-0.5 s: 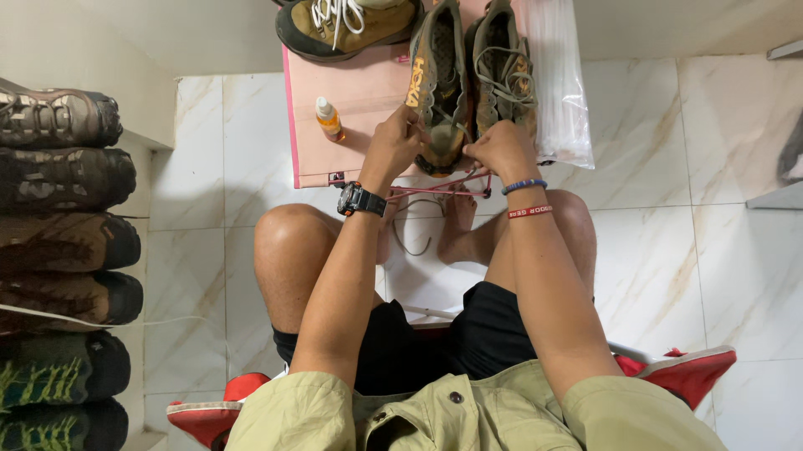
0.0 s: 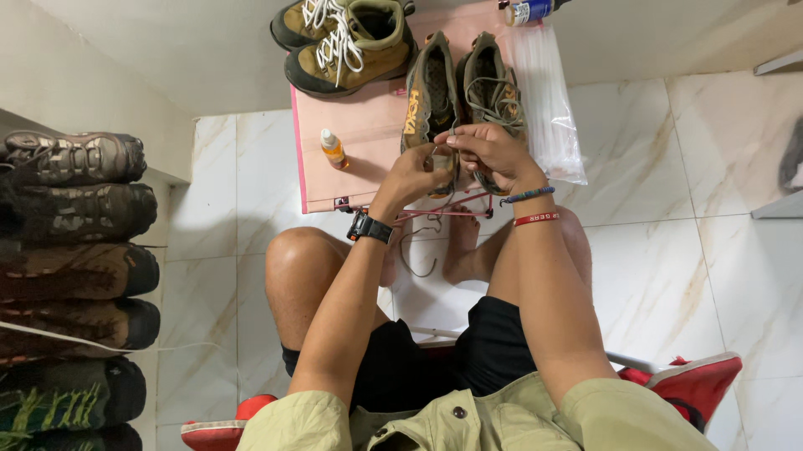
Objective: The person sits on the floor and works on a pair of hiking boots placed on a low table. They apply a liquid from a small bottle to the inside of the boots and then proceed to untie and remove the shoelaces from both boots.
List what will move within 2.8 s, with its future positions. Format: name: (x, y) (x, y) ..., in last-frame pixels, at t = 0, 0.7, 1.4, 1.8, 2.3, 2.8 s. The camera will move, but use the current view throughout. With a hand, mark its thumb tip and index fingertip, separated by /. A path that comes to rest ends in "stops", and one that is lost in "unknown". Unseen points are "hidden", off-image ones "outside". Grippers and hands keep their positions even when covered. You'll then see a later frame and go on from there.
grey-olive shoelace: (448, 188) (426, 138) (429, 137) (438, 124) (438, 134) (434, 139)
left hand: (448, 175)/(450, 157) (431, 140)/(426, 160) (424, 142)/(421, 155) (414, 135)/(416, 154) (430, 149)/(417, 163) (431, 146)/(420, 161)
right hand: (443, 141)/(444, 147) (464, 120)/(466, 83) (466, 110)/(458, 87) (544, 73)/(532, 101) (442, 122)/(446, 126) (436, 133)/(431, 106)

